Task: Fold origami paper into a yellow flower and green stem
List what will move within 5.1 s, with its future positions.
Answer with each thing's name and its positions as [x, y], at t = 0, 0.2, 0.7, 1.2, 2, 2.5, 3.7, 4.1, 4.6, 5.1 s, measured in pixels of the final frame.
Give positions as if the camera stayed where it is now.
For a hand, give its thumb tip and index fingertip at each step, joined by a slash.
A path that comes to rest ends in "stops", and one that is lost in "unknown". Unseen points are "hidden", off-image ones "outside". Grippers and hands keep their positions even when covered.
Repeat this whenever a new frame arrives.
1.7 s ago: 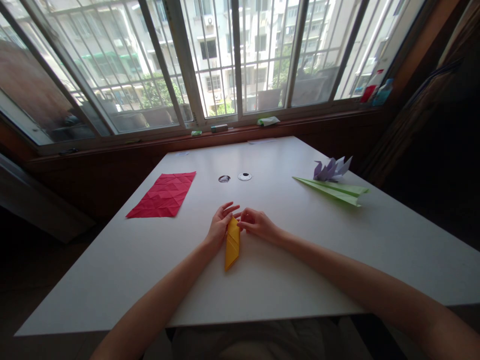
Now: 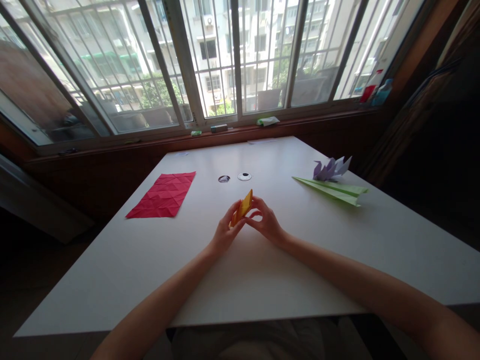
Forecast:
left hand: [245, 220]/[242, 202] [241, 217]/[239, 202] [240, 216]/[235, 202] [239, 215]/[231, 205] [232, 209]/[226, 209] [229, 208]/[225, 207] [245, 226]/[224, 209] [245, 229]/[224, 213] [242, 219]/[225, 202] [236, 220]/[233, 217]
right hand: [243, 218]/[247, 199] [244, 217]/[247, 197] [245, 214]/[247, 198] [247, 213]/[249, 199] [242, 222]/[244, 200] [243, 220]/[244, 199] [247, 227]/[260, 200] [247, 231]/[260, 204] [247, 224]/[254, 202] [251, 216]/[246, 213]

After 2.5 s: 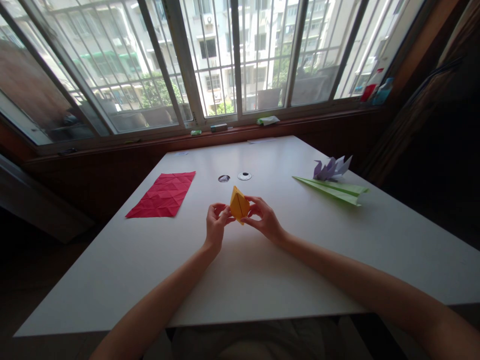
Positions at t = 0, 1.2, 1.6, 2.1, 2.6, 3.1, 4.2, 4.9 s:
yellow origami paper: [239, 205] [243, 202] [243, 204] [240, 204] [238, 210] [241, 212] [240, 221] [243, 221]
left hand: [228, 207]/[224, 206] [244, 225]/[224, 209] [244, 229]/[223, 213] [241, 219]/[224, 202] [236, 219]/[232, 216] [234, 213]/[233, 211] [236, 212]/[239, 208] [236, 215]/[242, 207]
right hand: [242, 219]/[244, 198] [247, 226]/[259, 199] [247, 231]/[260, 204] [247, 224]/[254, 202] [251, 215]/[246, 213] [249, 212]/[247, 207] [247, 212]/[244, 212] [248, 210]/[245, 216]

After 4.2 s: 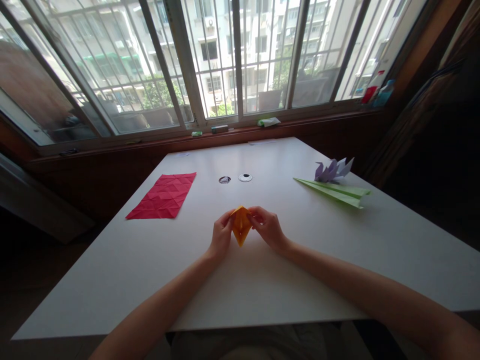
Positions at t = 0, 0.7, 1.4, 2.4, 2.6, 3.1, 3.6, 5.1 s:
yellow origami paper: [241, 224] [244, 224] [242, 225] [242, 226] [243, 226] [243, 226] [243, 227] [246, 234]
left hand: [237, 215]/[240, 211] [237, 218]/[243, 209] [239, 217]/[245, 211] [241, 217]/[246, 213] [240, 217]/[246, 213] [237, 217]/[247, 218] [238, 216]/[244, 220] [244, 228]/[245, 231]

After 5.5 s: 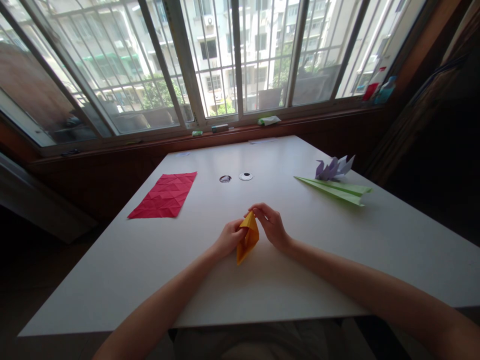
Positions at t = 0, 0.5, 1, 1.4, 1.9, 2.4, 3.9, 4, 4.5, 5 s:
yellow origami paper: [248, 235] [248, 236] [248, 236] [248, 237] [249, 236] [248, 235] [238, 215] [237, 215] [238, 212] [245, 216]
left hand: [248, 228]/[246, 233] [248, 230]/[247, 234] [248, 230]/[247, 234] [247, 230]/[248, 234] [249, 230]/[248, 234] [249, 228]/[248, 234] [235, 212]/[239, 213] [235, 211]/[239, 213] [235, 210]/[239, 212] [240, 213]/[243, 219]
right hand: [254, 209]/[250, 212] [254, 211]/[250, 214] [255, 211]/[250, 215] [255, 211]/[252, 216] [255, 211]/[253, 215] [255, 209]/[252, 212] [248, 221]/[242, 220] [249, 223]/[242, 223] [245, 221]/[241, 222] [261, 207]/[253, 204]

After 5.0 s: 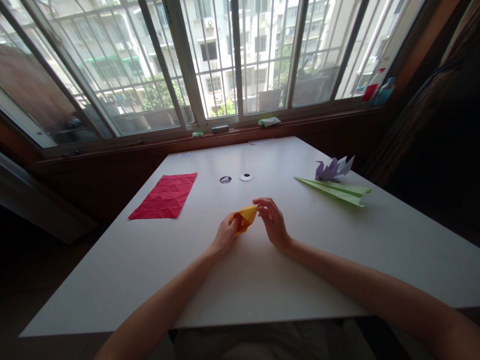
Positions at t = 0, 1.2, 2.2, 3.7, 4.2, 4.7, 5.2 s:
yellow origami paper: [245, 217] [247, 208] stops
left hand: [240, 213]/[244, 220] [233, 209]/[240, 209] [223, 204]/[238, 205] stops
right hand: [261, 208]/[253, 204] [267, 198]/[261, 201] stops

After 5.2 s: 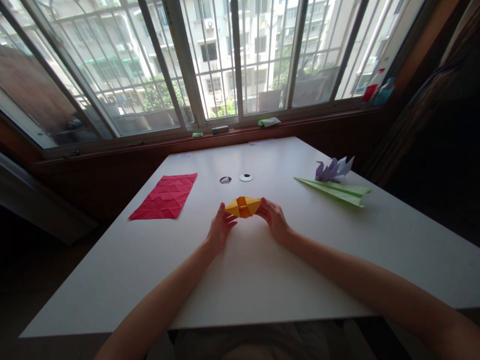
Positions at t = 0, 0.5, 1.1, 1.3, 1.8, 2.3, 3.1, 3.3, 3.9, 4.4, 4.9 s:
yellow origami paper: [243, 207] [243, 207] [243, 207] [243, 208] [243, 208] [243, 208] [237, 207] [236, 206] [241, 223] stops
left hand: [223, 203]/[235, 207] [224, 206]/[234, 208] [225, 206]/[234, 207] [225, 206]/[234, 207] [225, 206]/[233, 207] [224, 206]/[232, 207] [211, 203]/[231, 204] [228, 207]/[231, 204] [242, 218]/[243, 215] [241, 216]/[246, 217] [242, 217]/[244, 221]
right hand: [263, 199]/[255, 204] [262, 199]/[253, 206] [261, 199]/[254, 204] [261, 200]/[254, 202] [261, 200]/[255, 201] [262, 199]/[255, 201] [259, 200]/[253, 203] [255, 204]/[251, 205] [244, 218]/[244, 220] [247, 217]/[248, 219] [249, 218]/[250, 220]

